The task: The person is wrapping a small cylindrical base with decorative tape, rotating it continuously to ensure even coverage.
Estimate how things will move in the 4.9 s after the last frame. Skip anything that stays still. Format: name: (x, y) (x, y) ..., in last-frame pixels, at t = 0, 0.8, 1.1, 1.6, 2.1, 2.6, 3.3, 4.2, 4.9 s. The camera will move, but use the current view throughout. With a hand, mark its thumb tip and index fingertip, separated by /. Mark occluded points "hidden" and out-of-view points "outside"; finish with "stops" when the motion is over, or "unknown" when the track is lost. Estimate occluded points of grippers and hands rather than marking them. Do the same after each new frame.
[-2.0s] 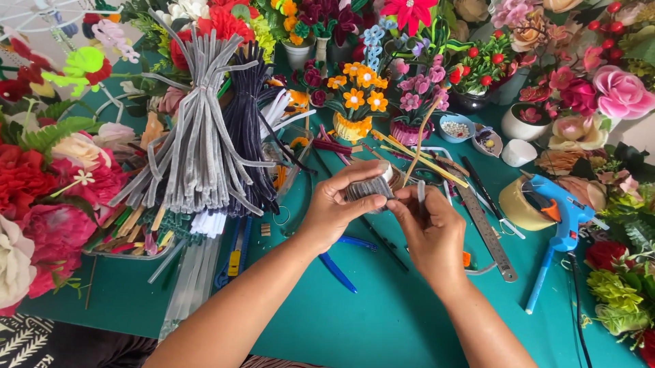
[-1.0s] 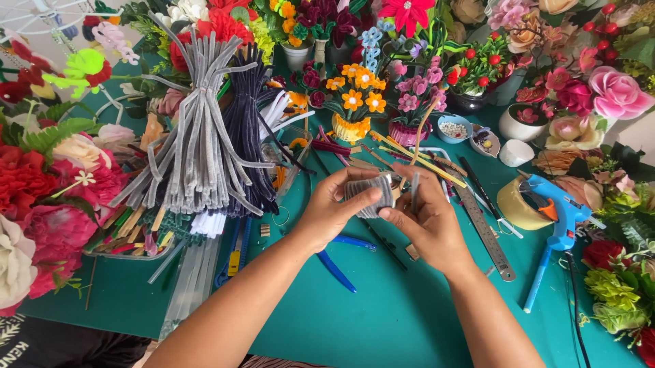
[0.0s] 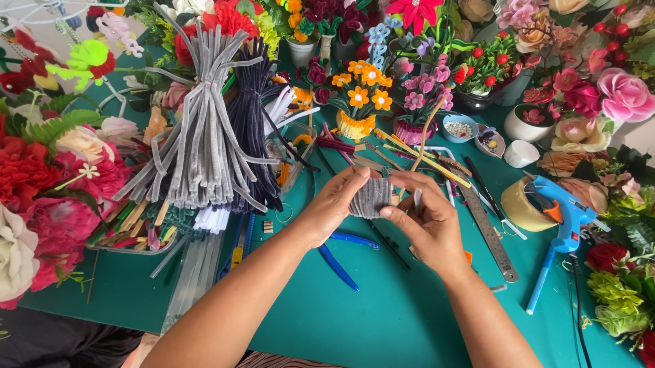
small white cylindrical pot with gray wrapping: (372, 196) (367, 197) (366, 194) (368, 198) (368, 194) (373, 192) (371, 182) stops
gray pipe cleaner: (442, 249) (468, 249) (460, 257) (469, 251) (460, 259) (462, 262) (457, 272) stops
left hand: (370, 170)/(386, 170) (364, 173)/(378, 174) (357, 168)/(372, 174) (362, 173)/(377, 174) (358, 169)/(374, 173) (377, 183)/(380, 172) (383, 195)/(374, 167) (384, 198)/(374, 173) (382, 194)/(374, 174)
right hand: (383, 211)/(391, 180) (387, 205)/(386, 206) (416, 190)/(410, 199) (389, 204)/(389, 207) (370, 220)/(393, 178) (376, 209)/(394, 182) (385, 199)/(391, 196) (385, 201)/(389, 198) (388, 199)/(402, 187)

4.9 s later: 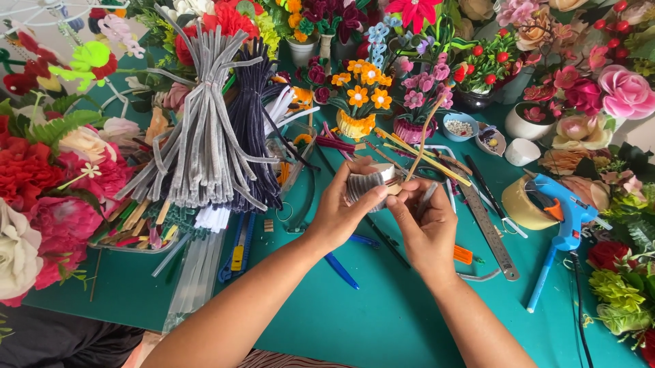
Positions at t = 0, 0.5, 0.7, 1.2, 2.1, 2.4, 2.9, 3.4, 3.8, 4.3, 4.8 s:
small white cylindrical pot with gray wrapping: (372, 185) (364, 168) (367, 169) (375, 176) (387, 195) (382, 198) (379, 190) (372, 190) (389, 176) (373, 180) (378, 187)
gray pipe cleaner: (458, 274) (460, 219) (460, 235) (486, 232) (432, 216) (433, 205) (423, 205) (418, 202) (442, 195) (428, 203) (440, 254)
left hand: (381, 192)/(374, 173) (385, 195)/(373, 164) (376, 194)/(378, 175) (378, 200)/(385, 180) (381, 215)/(396, 204) (393, 231)/(389, 160) (388, 203)/(371, 157) (386, 199)/(375, 159) (406, 217)/(381, 169) (388, 203)/(380, 171) (390, 209)/(382, 166)
right hand: (387, 198)/(402, 185) (423, 190)/(422, 175) (425, 196)/(414, 183) (413, 198)/(397, 193) (382, 218)/(416, 160) (388, 210)/(422, 158) (398, 199)/(400, 173) (396, 201)/(395, 173) (409, 192)/(415, 172) (411, 196)/(404, 178) (406, 190)/(403, 180)

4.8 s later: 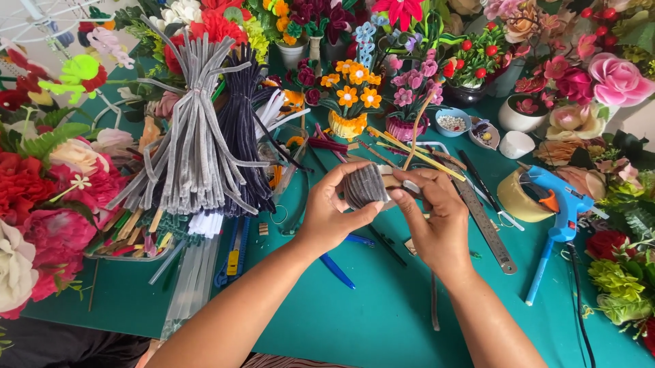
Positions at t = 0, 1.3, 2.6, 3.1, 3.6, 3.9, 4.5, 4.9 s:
gray pipe cleaner: (430, 250) (496, 221) (464, 229) (495, 213) (486, 211) (465, 216) (419, 212) (420, 209)
left hand: (380, 207)/(371, 165) (363, 202)/(375, 178) (366, 201)/(376, 168) (369, 217)/(388, 189) (370, 217)/(386, 188) (368, 210)/(380, 179) (372, 197)/(358, 156) (376, 201)/(359, 159)
right hand: (394, 188)/(391, 177) (426, 184)/(410, 177) (392, 194)/(385, 184) (415, 185)/(411, 185) (402, 187)/(402, 189) (400, 193)/(397, 195) (381, 197)/(379, 193) (379, 195)/(380, 188)

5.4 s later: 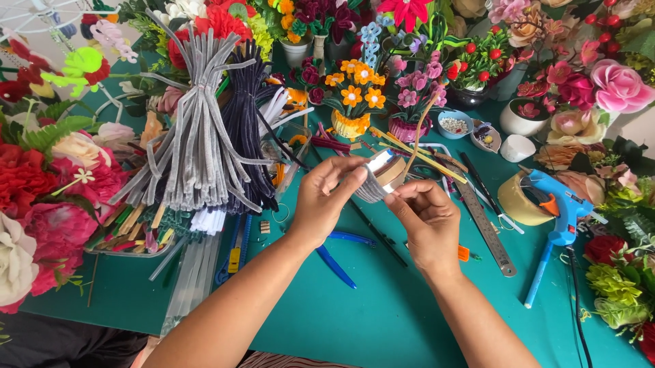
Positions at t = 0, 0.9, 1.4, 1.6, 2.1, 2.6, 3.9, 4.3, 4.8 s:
small white cylindrical pot with gray wrapping: (380, 175) (389, 167) (389, 169) (387, 169) (383, 178) (382, 186) (327, 160) (338, 170) (338, 170)
gray pipe cleaner: (425, 210) (459, 212) (460, 212) (460, 211) (434, 188) (431, 186) (378, 143) (387, 157) (394, 158)
blue-handled cutting pliers: (332, 248) (332, 248) (332, 248) (332, 248) (332, 248) (332, 248) (369, 213) (376, 201) (379, 201)
left hand: (367, 174)/(365, 162) (369, 185)/(367, 173) (367, 184)/(365, 176) (364, 182)/(363, 176) (388, 218)/(390, 171) (387, 215)/(395, 175) (334, 155)/(326, 133) (348, 166)/(342, 143) (351, 167)/(345, 144)
right hand: (387, 197)/(397, 192) (393, 197)/(395, 198) (393, 196)/(394, 198) (392, 196)/(398, 195) (394, 199)/(414, 183) (399, 198)/(417, 173) (372, 230)/(364, 209) (388, 207)/(365, 207) (386, 195)/(364, 208)

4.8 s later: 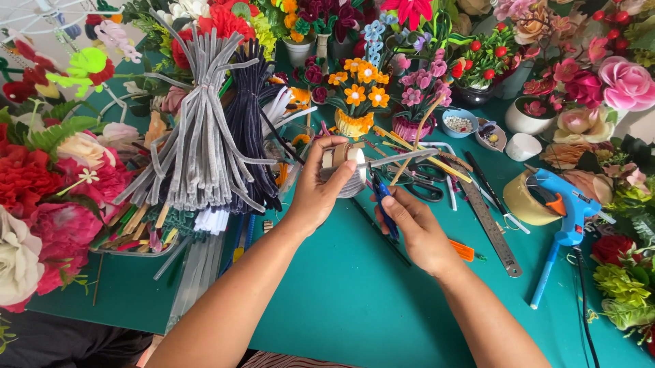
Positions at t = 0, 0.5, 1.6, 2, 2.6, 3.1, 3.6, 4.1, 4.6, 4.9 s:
small white cylindrical pot with gray wrapping: (343, 169) (335, 164) (355, 177) (366, 184) (370, 181) (372, 183) (375, 176) (378, 174) (313, 134) (307, 130)
gray pipe cleaner: (399, 157) (372, 252) stops
blue-handled cutting pliers: (384, 200) (382, 195) (347, 244) stops
left hand: (356, 166)/(349, 143) (347, 159)/(338, 137) (373, 186)/(355, 148) (385, 199)/(372, 162) (387, 200)/(382, 159) (384, 202)/(385, 161) (383, 199)/(380, 147) (385, 190)/(371, 164) (304, 135)/(298, 125) (294, 131)/(287, 122)
right hand: (391, 195)/(369, 207) (380, 201)/(374, 197) (388, 200)/(393, 194) (384, 200)/(389, 196) (380, 198)/(381, 192) (380, 198)/(376, 198) (384, 193)/(376, 192) (388, 192)/(380, 195) (384, 204)/(381, 198) (393, 200)/(382, 190)

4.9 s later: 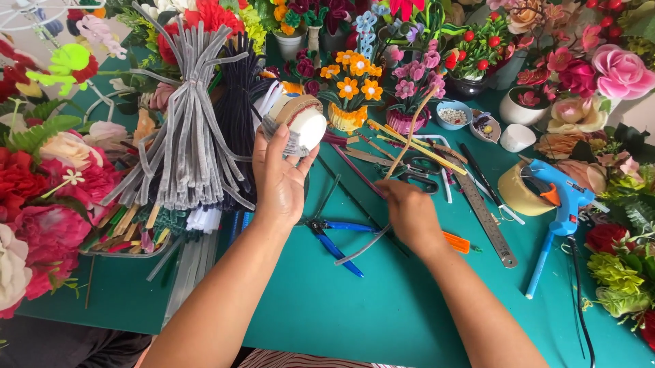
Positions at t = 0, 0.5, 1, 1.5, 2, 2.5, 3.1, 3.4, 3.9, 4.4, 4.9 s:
small white cylindrical pot with gray wrapping: (297, 125) (297, 125) (299, 126) (313, 130) (325, 133) (363, 160) (372, 167) (372, 167) (365, 169) stops
gray pipe cleaner: (366, 246) (366, 246) (365, 245) (397, 206) (492, 174) (452, 192) (462, 200) (458, 202) (427, 197) (417, 199) (414, 200)
left hand: (284, 126)/(276, 117) (288, 126)/(278, 119) (291, 126)/(281, 116) (319, 136)/(300, 121) (338, 159)/(318, 128) (366, 184)/(373, 163) (366, 189)/(383, 181) (368, 191)/(381, 182) (373, 194)/(376, 176) (378, 190)/(367, 161) (378, 186)/(364, 161)
right hand: (388, 194)/(376, 184) (373, 197)/(367, 190) (369, 231)/(362, 218) (379, 201)/(375, 196) (483, 162)/(484, 153) (427, 181)/(417, 176) (415, 184)/(399, 185) (411, 186)/(395, 188) (404, 191)/(388, 179) (390, 190)/(385, 187) (390, 189)/(383, 183)

